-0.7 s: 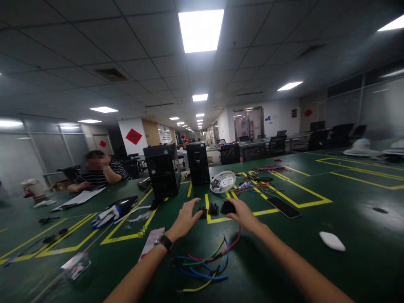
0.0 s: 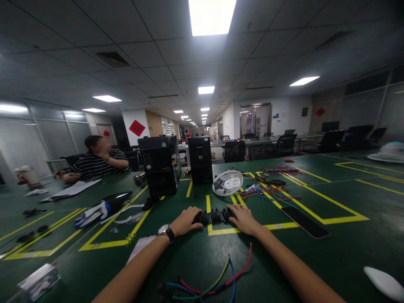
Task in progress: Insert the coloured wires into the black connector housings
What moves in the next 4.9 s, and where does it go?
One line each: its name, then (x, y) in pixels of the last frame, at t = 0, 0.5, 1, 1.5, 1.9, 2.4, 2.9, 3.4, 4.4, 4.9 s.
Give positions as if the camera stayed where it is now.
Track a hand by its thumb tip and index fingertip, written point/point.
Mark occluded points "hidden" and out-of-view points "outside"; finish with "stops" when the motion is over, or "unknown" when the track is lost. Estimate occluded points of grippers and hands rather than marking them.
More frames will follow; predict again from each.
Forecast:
black connector housing: (231, 215) (245, 219) (281, 230) stops
black connector housing: (198, 218) (215, 227) (215, 232) (193, 262) (193, 269) (196, 266) (179, 251) (182, 254) (176, 252) (162, 264)
green wire: (213, 284) (213, 284) (213, 284) outside (290, 272) (290, 220) (217, 257) (219, 261) (216, 285) (209, 294)
red wire: (227, 283) (227, 283) (227, 283) outside outside (349, 301) stops
left hand: (203, 226)/(204, 213) (222, 234)/(220, 220) (218, 245)/(220, 228) (197, 279)/(196, 249) (200, 295)/(192, 256) (193, 266)/(190, 246) (178, 251)/(173, 241) (181, 252)/(176, 241) (186, 257)/(178, 240) (149, 246)/(152, 228)
right hand: (231, 219)/(227, 206) (249, 224)/(245, 211) outside/(196, 269) outside (306, 302)/(306, 302) (280, 241)/(276, 232) (204, 276)/(193, 261) (205, 278)/(195, 263) (196, 292)/(189, 276) outside

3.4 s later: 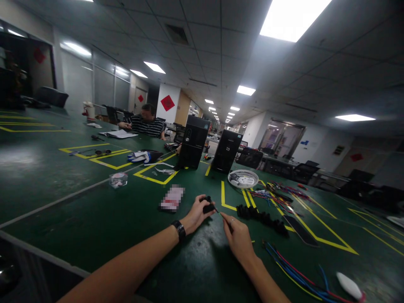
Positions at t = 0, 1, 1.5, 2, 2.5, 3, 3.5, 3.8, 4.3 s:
black connector housing: (208, 205) (207, 201) (200, 202) (196, 182) (212, 201) stops
black connector housing: (242, 211) (242, 211) (242, 211) (242, 211) (242, 211) (246, 213) (215, 207) (217, 210) (220, 214)
green wire: (229, 223) (225, 234) (223, 235) (221, 239) (222, 250) stops
blue wire: hidden hidden hidden hidden (270, 250) (265, 220) (232, 219) (232, 218) (231, 223)
left hand: (209, 203)/(205, 196) (214, 206)/(209, 195) (198, 187)/(195, 180) (193, 175)/(193, 171) (211, 186)/(211, 190) (246, 219)/(247, 210) (223, 218)/(212, 201) (221, 217)/(216, 200) (220, 221)/(221, 205)
right hand: (225, 223)/(219, 213) (218, 226)/(213, 218) (215, 228)/(206, 228) (211, 238)/(207, 237) (265, 243)/(262, 235) (267, 217)/(261, 214) (233, 218)/(228, 214) (228, 218)/(228, 215) (226, 218)/(228, 223)

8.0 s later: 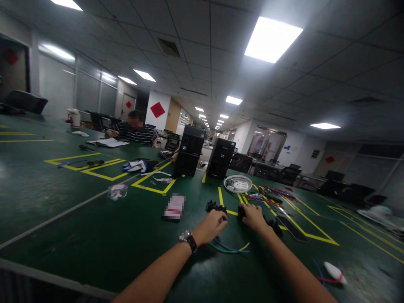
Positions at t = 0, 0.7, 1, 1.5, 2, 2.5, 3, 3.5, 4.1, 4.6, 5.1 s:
black connector housing: (242, 212) (213, 213) (213, 214) (209, 213) (210, 212) (211, 214) (212, 215) (209, 209) (208, 207) (229, 214) (238, 219)
red wire: (328, 280) (328, 280) (326, 284) (248, 254) (253, 248) (256, 248) (253, 248) (252, 241) (248, 252) stops
left hand: (227, 222)/(227, 220) (207, 200)/(217, 206) (209, 202)/(217, 205) (204, 200)/(211, 203) (203, 200)/(211, 203) (205, 201)/(211, 204) (208, 203)/(213, 206) (204, 200)/(204, 195) (200, 194)/(204, 196) (224, 211)/(225, 208) (229, 228)/(228, 225)
right hand: (246, 218)/(239, 204) (276, 248)/(271, 243) (279, 245)/(275, 246) (224, 223)/(219, 219) (219, 220)/(215, 215) (220, 221)/(215, 215) (219, 226)/(213, 218) (224, 221)/(218, 218) (216, 226)/(214, 212) (232, 221)/(232, 209) (256, 217)/(255, 211)

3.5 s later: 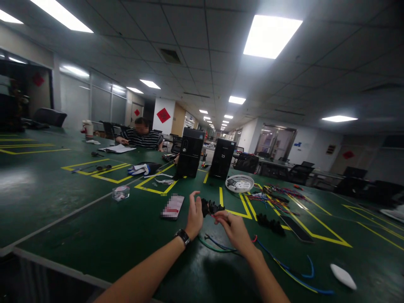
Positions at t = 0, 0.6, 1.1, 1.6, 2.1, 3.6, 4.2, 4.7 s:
black connector housing: (204, 207) (204, 205) (226, 212) (235, 218) stops
black connector housing: (263, 220) (263, 220) (263, 220) (258, 219) (254, 218) (210, 210) (216, 212) (217, 213)
red wire: (240, 236) (237, 247) stops
blue wire: (311, 271) (311, 271) (311, 271) (311, 271) (311, 271) (233, 218) (251, 227) (251, 226)
left hand: (199, 198)/(200, 194) (195, 193)/(200, 195) (219, 208)/(221, 206) (226, 225)/(225, 223) (224, 215)/(227, 211) (207, 203)/(212, 199) (212, 206)/(218, 203) (215, 208)/(222, 203)
right hand: (218, 218)/(213, 215) (211, 223)/(209, 210) (229, 219)/(229, 207) (256, 216)/(255, 209) (253, 221)/(256, 213) (228, 215)/(228, 217) (220, 219)/(222, 223) (219, 220)/(224, 228)

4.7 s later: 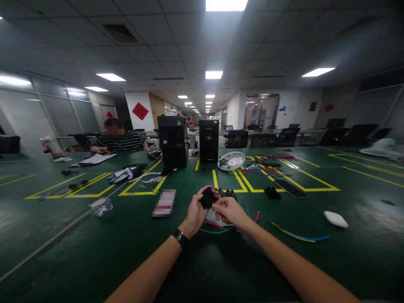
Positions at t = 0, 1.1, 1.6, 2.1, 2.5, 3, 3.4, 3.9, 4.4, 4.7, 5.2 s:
black connector housing: (272, 193) (272, 193) (272, 193) (272, 193) (272, 193) (269, 191) (231, 188) (207, 201) (202, 202) stops
black connector housing: (207, 198) (210, 203) (180, 192) (211, 207) (249, 189) (247, 195) stops
green wire: (216, 232) (216, 232) (216, 232) (216, 232) (236, 222) (216, 238) stops
red wire: (229, 226) (229, 226) (229, 226) (229, 226) (245, 226) (240, 236) stops
blue wire: (242, 203) (241, 205) (244, 214) (247, 217) stops
blue wire: (306, 238) (306, 238) (306, 238) (306, 238) (306, 238) (306, 238) (306, 238) (290, 231) (271, 192) (209, 203) (213, 206)
left hand: (204, 193)/(211, 186) (210, 197)/(213, 193) (172, 186)/(180, 186) (202, 189)/(212, 192) (231, 225)/(233, 221) (232, 229)/(230, 232) (212, 196)/(219, 195) (201, 190)/(211, 194) (199, 191)/(204, 191) (191, 189)/(202, 191) (196, 189)/(204, 191)
right hand: (211, 204)/(217, 210) (211, 211)/(212, 219) (222, 191)/(227, 205) (211, 217)/(207, 192) (245, 192)/(248, 183) (264, 190)/(265, 185) (231, 193)/(230, 180) (280, 228)/(276, 222) (268, 193)/(268, 192) (205, 203)/(211, 209) (205, 205)/(213, 211)

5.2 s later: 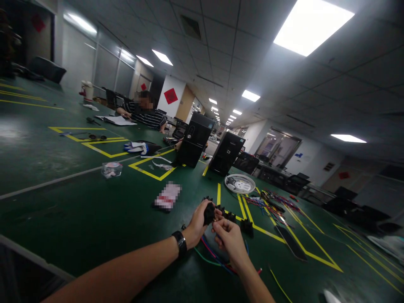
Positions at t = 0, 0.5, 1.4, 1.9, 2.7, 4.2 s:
black connector housing: (209, 213) (209, 217) (219, 226) (200, 201) (264, 234) (287, 249)
black connector housing: (211, 205) (211, 205) (211, 205) (211, 205) (216, 208) (224, 210)
yellow wire: (279, 284) (279, 284) (279, 284) (279, 284) (279, 284) (236, 218)
blue wire: (218, 226) (217, 228) (217, 234) (220, 238) (217, 248) (217, 248)
left hand: (209, 200)/(214, 205) (212, 204)/(216, 206) (215, 209)/(219, 211) (191, 184)/(197, 188) (217, 215)/(218, 202) (225, 216)/(224, 198)
right hand: (213, 221)/(215, 230) (212, 223)/(216, 232) (212, 223)/(210, 242) (228, 223)/(223, 229) (259, 237)/(259, 224) (230, 217)/(228, 210)

